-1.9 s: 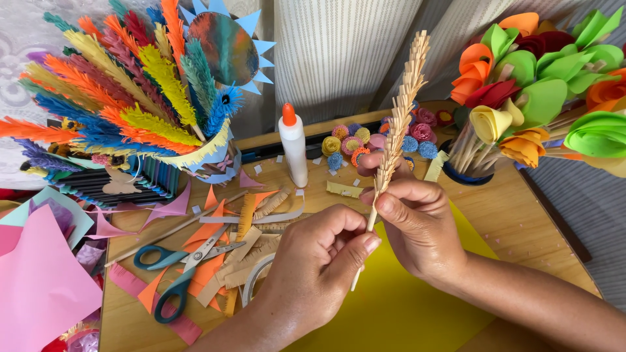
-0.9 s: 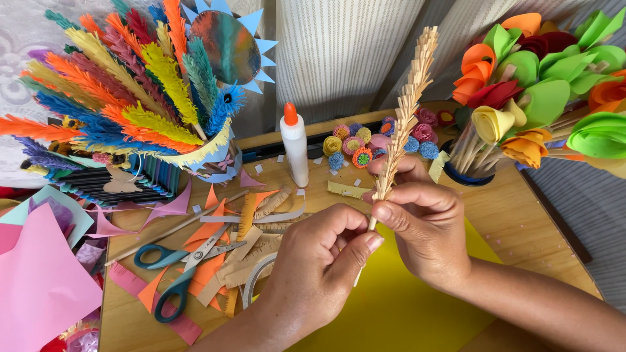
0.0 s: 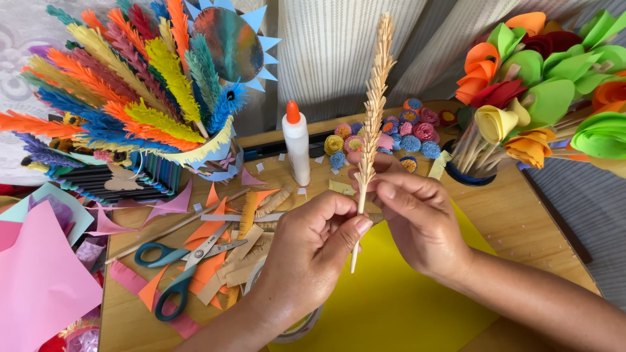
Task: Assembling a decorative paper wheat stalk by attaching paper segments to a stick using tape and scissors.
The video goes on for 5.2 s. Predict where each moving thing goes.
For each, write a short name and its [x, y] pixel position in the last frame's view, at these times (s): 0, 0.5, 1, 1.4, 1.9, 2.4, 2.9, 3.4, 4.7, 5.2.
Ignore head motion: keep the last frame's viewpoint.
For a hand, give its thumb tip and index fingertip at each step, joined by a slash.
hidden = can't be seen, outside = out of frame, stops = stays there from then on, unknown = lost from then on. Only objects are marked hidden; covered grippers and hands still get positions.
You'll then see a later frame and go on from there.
tan paper wheat stalk: [372, 132] [383, 136] [364, 140] [359, 140] [354, 135] [366, 141] [365, 142] [347, 146] [299, 195] [297, 197]
left hand: [365, 220]/[355, 231] [372, 224]/[353, 232] [359, 219]/[354, 224] [359, 218]/[352, 224] [362, 217]/[356, 223] [365, 223]/[349, 227] [364, 220]/[357, 215] [345, 220]/[347, 208] [251, 194]/[250, 198] [234, 194]/[242, 204]
right hand: [382, 191]/[367, 190] [370, 198]/[359, 195] [359, 187]/[349, 191] [358, 185]/[347, 189] [358, 197]/[342, 173] [355, 207]/[342, 184] [356, 204]/[341, 190] [346, 196]/[333, 189] [345, 217]/[335, 195] [349, 209]/[341, 198]

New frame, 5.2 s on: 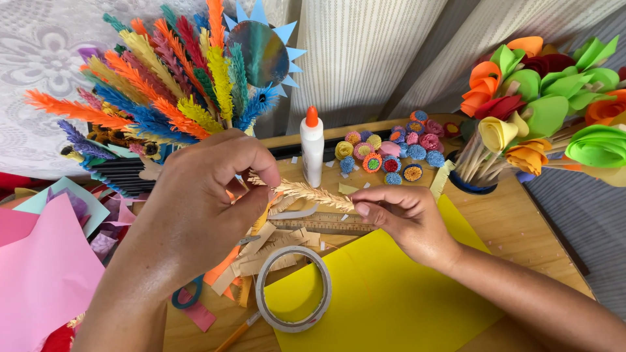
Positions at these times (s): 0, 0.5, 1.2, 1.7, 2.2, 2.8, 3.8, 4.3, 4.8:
tan paper wheat stalk: [315, 195] [309, 205] [140, 163] [66, 164] outside hidden hidden hidden hidden
left hand: [262, 187]/[270, 195] [280, 213]/[280, 197] [121, 194]/[75, 165] unknown
right hand: [361, 210]/[353, 199] [360, 219]/[352, 213] [358, 205]/[346, 194] [332, 237]/[322, 216] [246, 246]/[232, 241] [299, 313]/[288, 293] [315, 299]/[305, 279] [320, 275]/[308, 264] [360, 201]/[351, 181]

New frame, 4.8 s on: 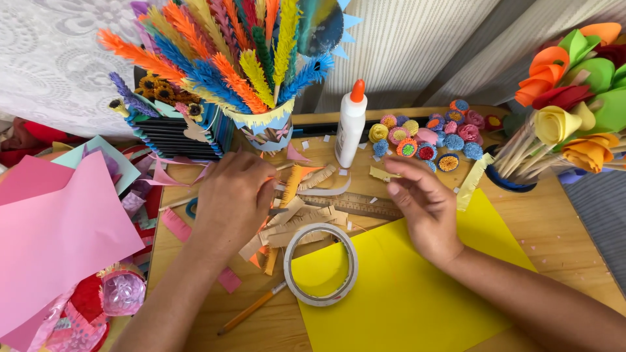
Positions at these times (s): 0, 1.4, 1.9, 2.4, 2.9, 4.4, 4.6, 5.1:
bare wooden stick: [181, 202] [250, 156] [392, 207] [408, 192] [398, 213] [404, 258] [408, 261] [399, 264]
left hand: [271, 185]/[273, 179] [232, 156]/[237, 158] [376, 226]/[382, 212] [356, 237]/[373, 231] [376, 282]/[375, 272] [299, 164]/[278, 179] [288, 192]/[283, 194] [330, 171]/[345, 165]
right hand: [393, 184]/[386, 163] [397, 177]/[391, 159] [413, 200]/[388, 168] [447, 149]/[431, 135] [421, 165]/[431, 124] [382, 196]/[370, 170] [380, 201]/[365, 177] [377, 206]/[362, 187]

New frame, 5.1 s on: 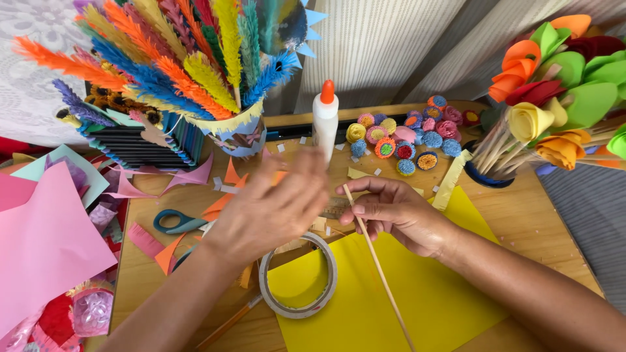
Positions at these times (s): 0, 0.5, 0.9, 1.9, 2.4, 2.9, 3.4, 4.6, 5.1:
bare wooden stick: [379, 269] [389, 262] [378, 281] [378, 295] stops
white tape roll: [297, 275] [297, 275] [297, 275] [326, 197] [340, 207] [337, 198] [335, 211] [335, 262] [335, 264]
tan fringed paper strip: hidden hidden hidden [294, 222] [296, 220] [245, 201] [229, 205] stops
left hand: [303, 178]/[318, 171] [280, 150]/[358, 144] [295, 239]/[279, 235] [299, 212]/[290, 204] [313, 232]/[297, 206] [269, 197]/[278, 196] [311, 250]/[326, 234] [270, 240]/[251, 248] [177, 273]/[180, 266]
right hand: [355, 209]/[340, 190] [358, 210]/[346, 189] [345, 234]/[333, 209] [359, 213]/[353, 183] [369, 215]/[354, 196] [371, 204]/[360, 188] [366, 209]/[351, 196] [350, 253]/[342, 230] [348, 264]/[345, 231]

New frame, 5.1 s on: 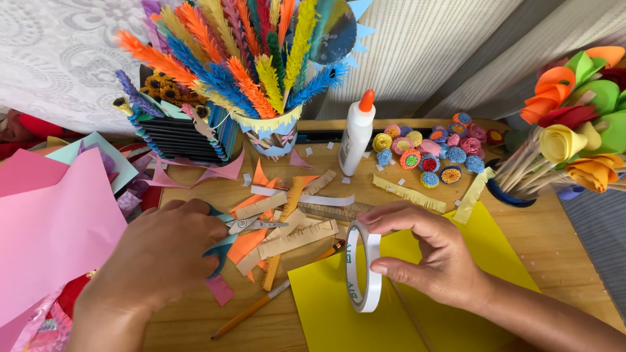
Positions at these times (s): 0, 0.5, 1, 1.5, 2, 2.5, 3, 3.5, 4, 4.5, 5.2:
white tape roll: [363, 266] [363, 263] [363, 265] [362, 266] [363, 273] [363, 273] [363, 271] [362, 270] [363, 269] [376, 265] [382, 260]
teal-handled scissors: [231, 230] [236, 223] [236, 224] [269, 241] [326, 241] [329, 240] [328, 239] [324, 240] [324, 242] [249, 209] [236, 208]
golden-orange fringed paper strip: [292, 197] [292, 197] [320, 179] [353, 197] stops
small white piece of tape: hidden hidden hidden hidden hidden hidden hidden hidden hidden [379, 197] [363, 213]
left hand: [203, 263]/[205, 256] [201, 248]/[208, 241] [198, 260]/[200, 239] [218, 265]/[257, 217] [277, 260]/[292, 252] [280, 260]/[287, 252] [276, 256]/[295, 248] [269, 254]/[290, 248] [271, 260]/[300, 245] [222, 246]/[222, 206] [331, 213]/[334, 202]
right hand: [374, 267]/[374, 235] [375, 264]/[373, 228] [374, 261]/[371, 227] [372, 262]/[369, 230] [371, 267]/[367, 234] [371, 267]/[367, 233] [372, 265]/[365, 232] [371, 266]/[364, 233] [371, 263]/[367, 234] [393, 262]/[379, 198] [401, 264]/[364, 214]

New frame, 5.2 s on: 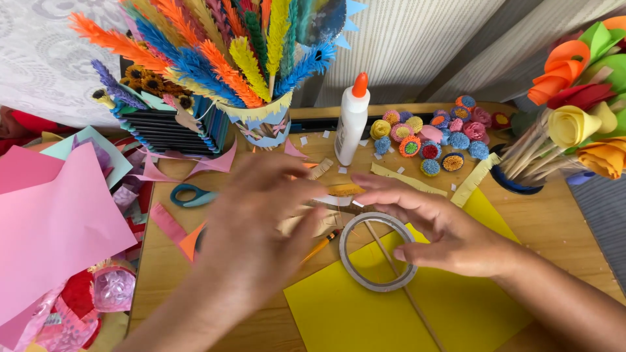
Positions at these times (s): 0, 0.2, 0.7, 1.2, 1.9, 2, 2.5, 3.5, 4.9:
beige fringed paper strip: [293, 223] [293, 223] [293, 223] [293, 223] [300, 202] [294, 193] [333, 251] [385, 230] [393, 216]
small white piece of tape: [358, 203] [355, 206] [348, 206] hidden hidden hidden hidden [381, 214] [381, 200]
left hand: [323, 204]/[326, 192] [342, 208]/[346, 203] [337, 207]/[338, 206] [300, 223]/[300, 210] [290, 206]/[293, 188] [294, 192]/[287, 182] [337, 235]/[346, 213] [360, 247]/[372, 214] [371, 259]/[372, 205]
right hand: [398, 255]/[359, 204] [392, 258]/[357, 206] [384, 263]/[348, 201] [361, 242]/[341, 212] [348, 265]/[330, 230] [348, 269]/[328, 231] [363, 247]/[359, 211] [385, 237]/[387, 231] [373, 242]/[356, 227]

